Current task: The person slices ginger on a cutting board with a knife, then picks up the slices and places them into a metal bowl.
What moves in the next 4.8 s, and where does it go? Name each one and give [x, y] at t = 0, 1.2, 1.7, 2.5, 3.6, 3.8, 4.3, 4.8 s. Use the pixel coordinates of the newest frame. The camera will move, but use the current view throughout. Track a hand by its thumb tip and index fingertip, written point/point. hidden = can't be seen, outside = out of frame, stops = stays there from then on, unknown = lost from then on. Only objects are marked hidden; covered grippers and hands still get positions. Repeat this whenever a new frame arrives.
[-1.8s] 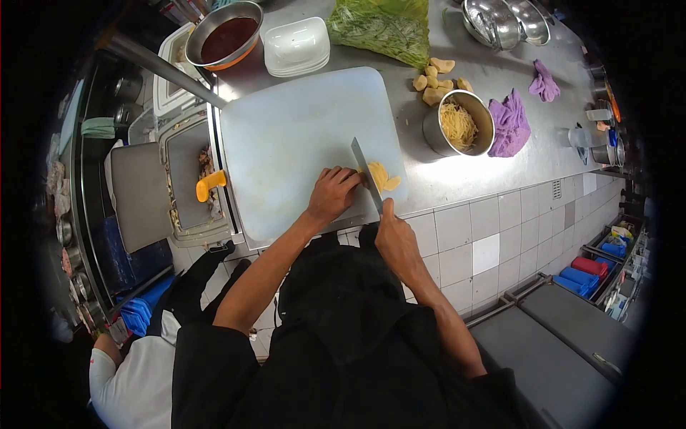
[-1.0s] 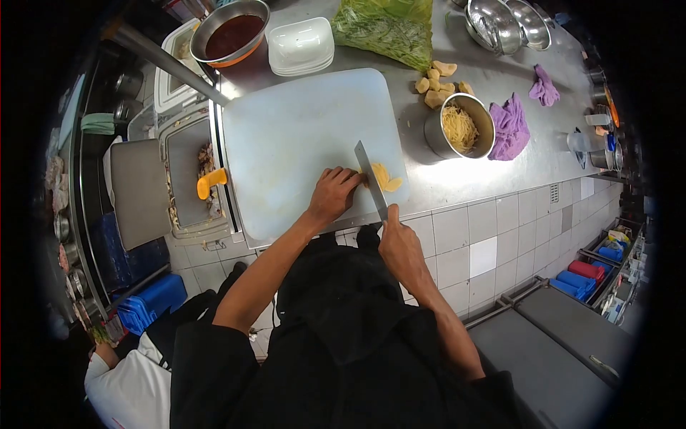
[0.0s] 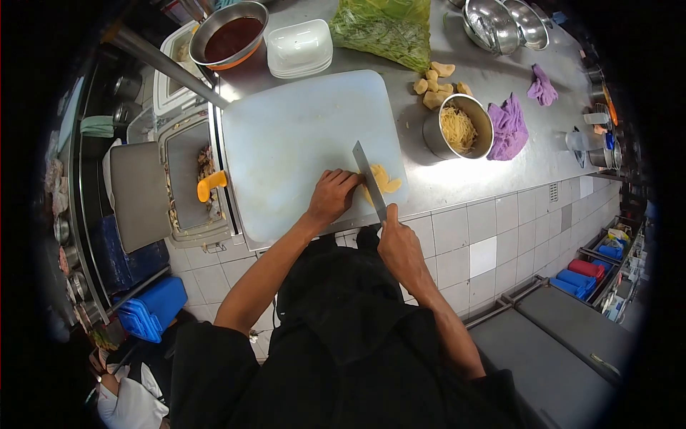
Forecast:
steel cleaver: [372, 187] [395, 174] [389, 198] [438, 198] [452, 215] [455, 214] [460, 219] [444, 204]
left hand: [354, 184]/[360, 181] [356, 183]/[359, 180] [358, 185]/[359, 182] [379, 211]/[374, 197] [378, 201]/[379, 201] [379, 190]/[377, 184] [376, 186]/[383, 186] [508, 310]/[526, 298]
right hand: [385, 224]/[391, 219] [402, 203]/[412, 192] [400, 237]/[409, 230] [438, 237]/[446, 232] [444, 249]/[453, 241] [448, 245]/[455, 236] [448, 254]/[457, 249] [436, 245]/[445, 231]

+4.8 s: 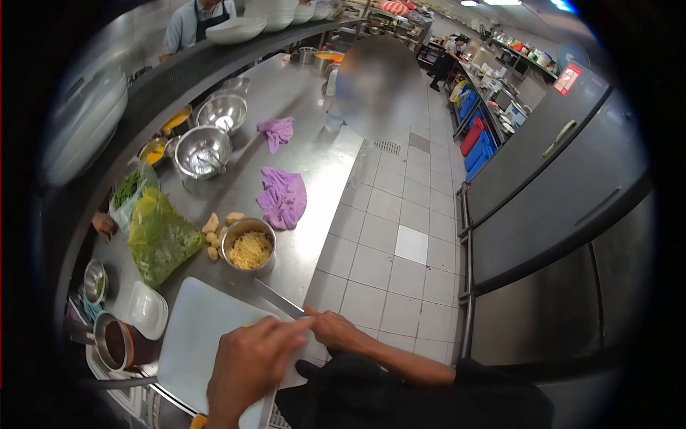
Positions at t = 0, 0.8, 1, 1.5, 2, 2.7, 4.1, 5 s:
steel cleaver: [283, 302] [274, 333] [260, 347] [260, 351] [263, 346] [267, 349] [259, 346] [268, 346]
left hand: [300, 342]/[305, 320] [189, 334]/[197, 338] [238, 367]/[240, 363] [247, 353]/[247, 350] stops
right hand: [313, 324]/[306, 311] [301, 346]/[301, 339] [292, 360]/[288, 352] [293, 361]/[287, 355] [295, 359]/[290, 351] [298, 360]/[295, 353] [289, 356]/[286, 350] [298, 358]/[294, 349]

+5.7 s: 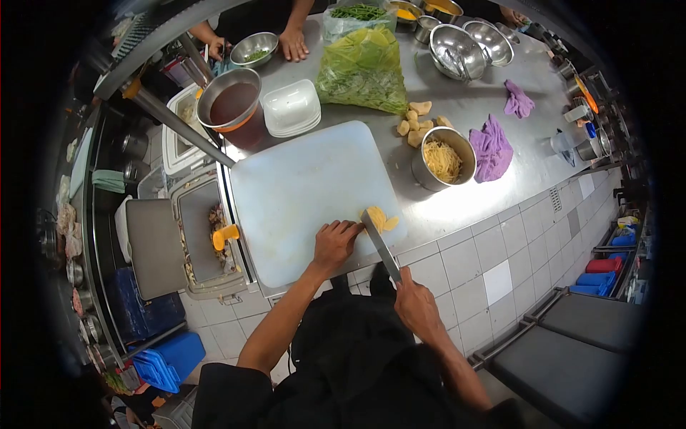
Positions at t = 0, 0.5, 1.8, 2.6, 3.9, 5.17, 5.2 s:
steel cleaver: [382, 248] [382, 246] [373, 230] [390, 223] [368, 173] stops
sliced yellow ginger: [378, 219] [374, 219] [371, 219] [365, 222] [398, 226] [369, 223] [369, 223]
left hand: [354, 234]/[361, 225] [355, 232]/[362, 224] [353, 233]/[359, 228] [358, 232]/[363, 228] [386, 234]/[383, 209] [369, 233]/[362, 214] [368, 233]/[362, 214]
right hand: [399, 285]/[403, 279] [398, 283]/[402, 277] [386, 265]/[390, 255] [414, 258]/[410, 239] [404, 233]/[409, 224] [378, 215]/[377, 207] [378, 215]/[377, 207]

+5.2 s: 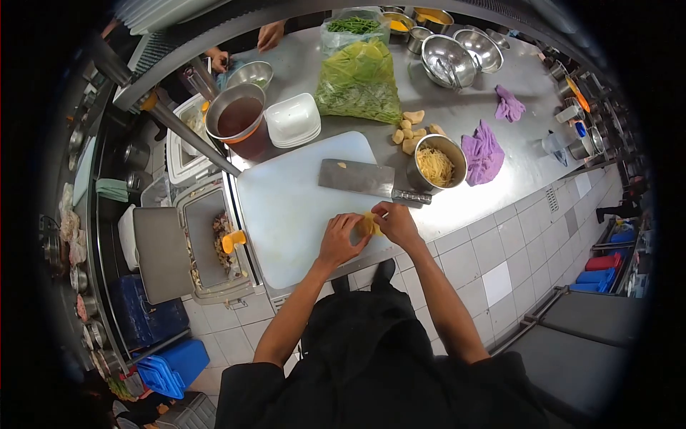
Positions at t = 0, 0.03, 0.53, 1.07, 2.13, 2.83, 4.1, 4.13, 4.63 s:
left hand: [368, 235]/[362, 217] [367, 235]/[361, 217] [369, 238]/[363, 213] [370, 236]/[362, 213] [366, 229]/[360, 209] [345, 180]/[345, 166] [364, 220]/[361, 212] [364, 223]/[361, 214] [365, 235]/[366, 216]
right hand: [376, 218]/[375, 211] [376, 218]/[375, 211] [379, 219]/[380, 213] [377, 227]/[379, 223] [192, 382]/[194, 371] [375, 227]/[369, 217] [378, 222]/[377, 220] stops

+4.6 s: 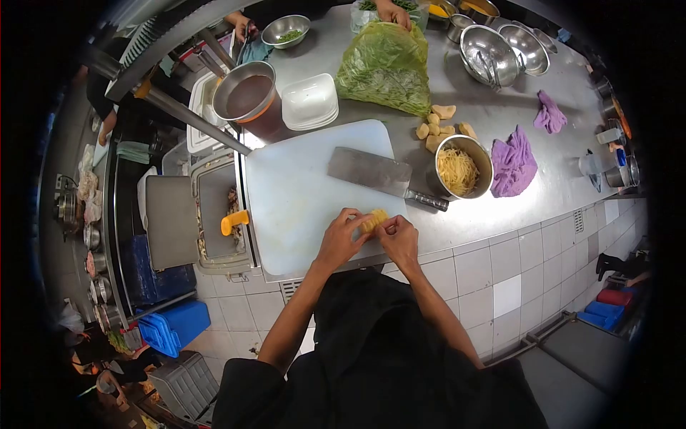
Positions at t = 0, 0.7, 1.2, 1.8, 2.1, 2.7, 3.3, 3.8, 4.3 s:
left hand: [367, 236]/[371, 216] [254, 222]/[263, 202] [431, 187]/[456, 159] [371, 423]/[511, 272] unknown
right hand: [380, 225]/[386, 226] [413, 215]/[418, 207] [425, 235]/[430, 226] [437, 229]/[442, 219] [429, 228]/[435, 218] [412, 221]/[417, 210] [411, 221]/[417, 209] unknown

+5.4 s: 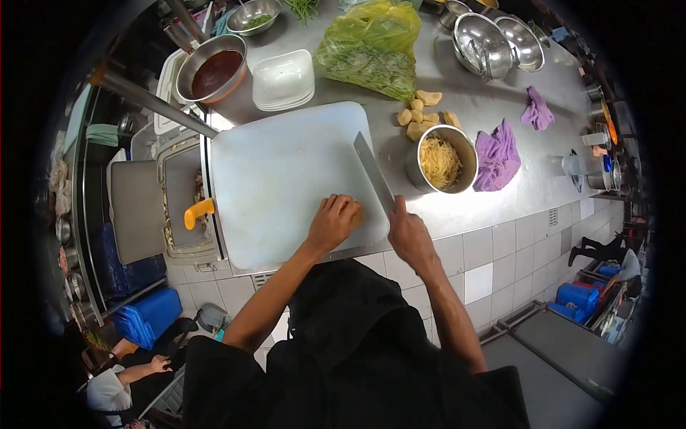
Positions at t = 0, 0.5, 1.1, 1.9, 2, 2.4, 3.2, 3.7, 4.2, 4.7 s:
steel cleaver: [377, 179] [373, 219] [368, 216] [371, 225] [365, 209] [368, 219] [369, 226] [369, 226] [367, 224] [361, 210]
right hand: [392, 217]/[399, 209] [387, 267]/[389, 251] [379, 271]/[382, 248] [384, 275]/[385, 262] [378, 259]/[379, 245] [381, 269]/[382, 256] [381, 269]/[383, 259] [380, 270]/[384, 260] [380, 272]/[382, 259] [375, 259]/[376, 247]

